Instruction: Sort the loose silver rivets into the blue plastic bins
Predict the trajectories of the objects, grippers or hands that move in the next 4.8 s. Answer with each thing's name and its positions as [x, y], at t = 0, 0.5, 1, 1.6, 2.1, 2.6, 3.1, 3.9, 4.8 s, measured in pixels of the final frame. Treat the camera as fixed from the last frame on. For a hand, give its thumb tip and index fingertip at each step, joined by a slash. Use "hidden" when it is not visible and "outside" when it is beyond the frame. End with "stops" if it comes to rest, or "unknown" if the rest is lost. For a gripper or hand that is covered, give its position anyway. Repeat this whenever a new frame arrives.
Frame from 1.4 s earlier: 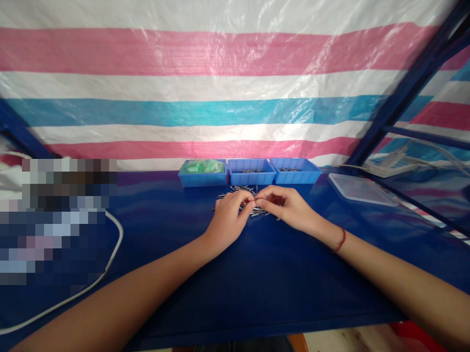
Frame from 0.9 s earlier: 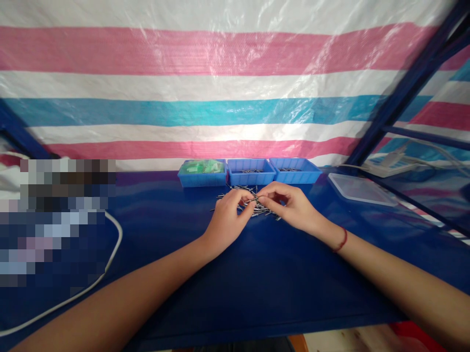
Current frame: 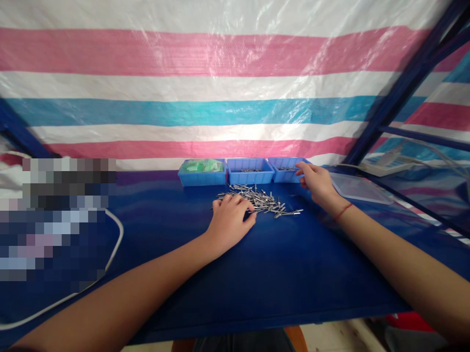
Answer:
silver rivet: hidden hidden [256, 197] [255, 196] [256, 195] [254, 197] [288, 170] hidden hidden
left hand: [254, 214]/[253, 213] [257, 214]/[256, 215] [249, 199]/[251, 204] [255, 202]/[256, 202] [253, 201]/[254, 201] [252, 200]/[251, 195] [267, 228]/[273, 227] [255, 204]/[257, 202] [252, 199]/[253, 197]
right hand: [297, 165]/[296, 171] [274, 178]/[271, 182] [261, 200]/[257, 199] [256, 199]/[256, 199] [258, 197]/[257, 197] [258, 201]/[255, 205] [294, 164]/[292, 172] [258, 203]/[259, 208] [256, 202]/[255, 205]

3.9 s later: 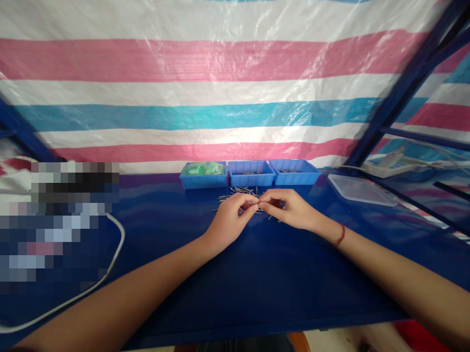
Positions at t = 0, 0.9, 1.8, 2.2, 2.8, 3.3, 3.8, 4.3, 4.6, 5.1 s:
silver rivet: [258, 202] [256, 198] [284, 175] [292, 168] hidden hidden hidden hidden hidden hidden
silver rivet: hidden hidden hidden hidden hidden [258, 198] [255, 199] [265, 192] hidden hidden

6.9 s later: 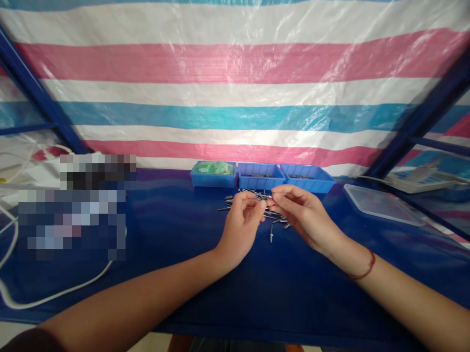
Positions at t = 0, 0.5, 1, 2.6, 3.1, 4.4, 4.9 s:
silver rivet: hidden hidden hidden hidden hidden [260, 205] [300, 161]
left hand: [263, 204]/[256, 199] [259, 200]/[259, 203] [260, 202]/[261, 201] [309, 328]/[317, 319] [321, 323]/[328, 326] [259, 201]/[259, 201] [276, 224]/[280, 216]
right hand: [274, 196]/[274, 193] [262, 207]/[260, 212] [279, 193]/[272, 193] [276, 214]/[270, 209] [255, 219]/[254, 217] [258, 209]/[256, 212] [306, 164]/[304, 168]

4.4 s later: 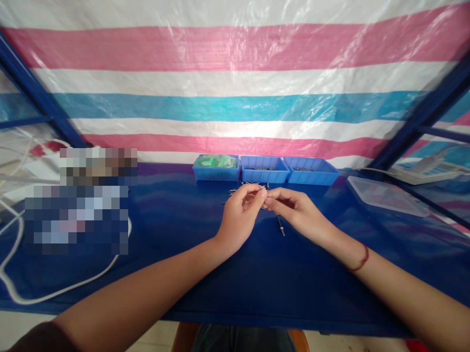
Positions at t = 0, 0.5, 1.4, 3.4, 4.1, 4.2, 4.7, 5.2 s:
silver rivet: [265, 197] [306, 151] hidden hidden hidden hidden hidden hidden
silver rivet: hidden hidden hidden [284, 191] [274, 196] [280, 185] hidden hidden
left hand: [264, 192]/[264, 193] [282, 215]/[286, 208] [324, 309]/[324, 312] [299, 293]/[310, 286] [270, 196]/[267, 199] [267, 194]/[266, 192] [248, 205]/[251, 204] [251, 207]/[250, 207]
right hand: [263, 201]/[261, 204] [312, 154]/[309, 159] [292, 186]/[287, 182] [287, 193]/[287, 202] [283, 201]/[281, 204] [291, 185]/[288, 192] [286, 175]/[285, 175] [264, 201]/[262, 207]

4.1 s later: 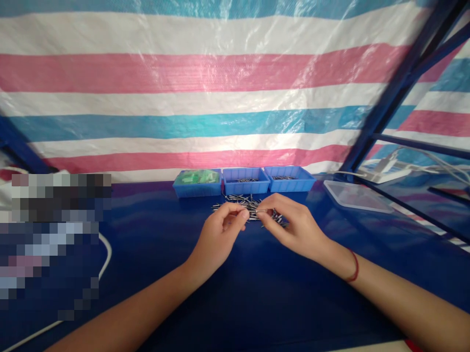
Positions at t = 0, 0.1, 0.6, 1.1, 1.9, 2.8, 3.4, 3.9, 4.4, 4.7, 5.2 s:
silver rivet: [253, 212] [256, 200] hidden hidden hidden hidden hidden hidden hidden hidden hidden
silver rivet: hidden hidden hidden hidden hidden hidden hidden [235, 220] [239, 216] [237, 214] [262, 177]
left hand: [248, 213]/[248, 215] [246, 211]/[246, 208] [232, 222]/[235, 219] [235, 223]/[234, 223] [240, 217]/[243, 215] [208, 218]/[211, 219] [218, 228]/[215, 237] [235, 215]/[235, 220] [236, 217]/[239, 215] [232, 212]/[234, 211] [228, 218]/[229, 207]
right hand: [261, 217]/[259, 221] [267, 201]/[265, 207] [266, 187]/[266, 186] [246, 216]/[245, 223] [243, 216]/[247, 217] [289, 172]/[291, 168] [251, 211]/[249, 216] [237, 226]/[238, 228] [239, 223]/[237, 228] [239, 219]/[239, 224] [270, 181]/[271, 189]

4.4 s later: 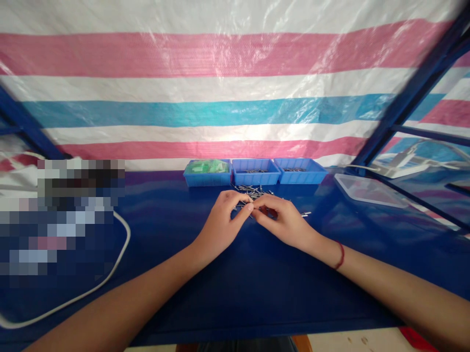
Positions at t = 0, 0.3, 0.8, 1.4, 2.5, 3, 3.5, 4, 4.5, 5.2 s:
silver rivet: [253, 204] [250, 202] [276, 167] hidden hidden hidden hidden hidden hidden hidden
silver rivet: hidden hidden hidden hidden [246, 205] [249, 206] [253, 206] [291, 169] hidden hidden
left hand: [250, 205]/[252, 204] [246, 200]/[247, 200] [240, 206]/[241, 196] [230, 209]/[230, 211] [242, 205]/[241, 205] [247, 205]/[248, 205] [248, 205]/[248, 205] [240, 208]/[245, 206] [248, 204]/[249, 205] [255, 210]/[255, 209]
right hand: [253, 211]/[250, 215] [253, 207]/[252, 212] [285, 171]/[285, 179] [279, 187]/[273, 188] [254, 211]/[253, 217] [253, 210]/[252, 217] [256, 212]/[256, 217] [297, 166]/[299, 169] [260, 202]/[257, 199] [259, 204]/[258, 205]

